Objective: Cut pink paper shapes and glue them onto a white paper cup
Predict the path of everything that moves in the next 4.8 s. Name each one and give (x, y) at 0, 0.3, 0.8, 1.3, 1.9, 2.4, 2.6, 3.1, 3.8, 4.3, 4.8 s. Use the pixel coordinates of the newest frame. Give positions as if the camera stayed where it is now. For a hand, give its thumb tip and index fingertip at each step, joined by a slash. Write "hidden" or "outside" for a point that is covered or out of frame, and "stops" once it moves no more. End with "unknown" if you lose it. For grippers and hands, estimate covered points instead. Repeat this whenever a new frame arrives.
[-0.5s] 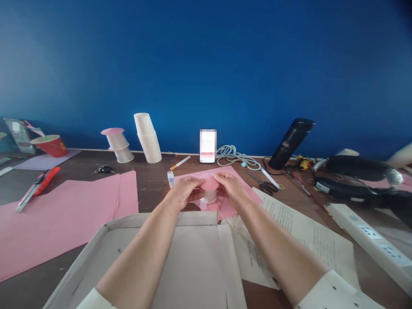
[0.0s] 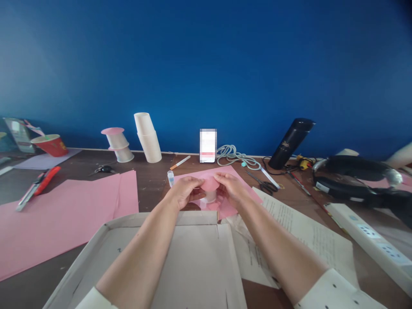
left hand: (206, 180)/(203, 181) (207, 180)/(203, 180) (207, 180)/(203, 181) (201, 171)/(199, 177) (207, 177)/(207, 182) (206, 177)/(205, 184) (205, 176)/(207, 181) (203, 176)/(207, 174) (205, 177)/(199, 170) (208, 184)/(199, 169) (206, 183)/(200, 170)

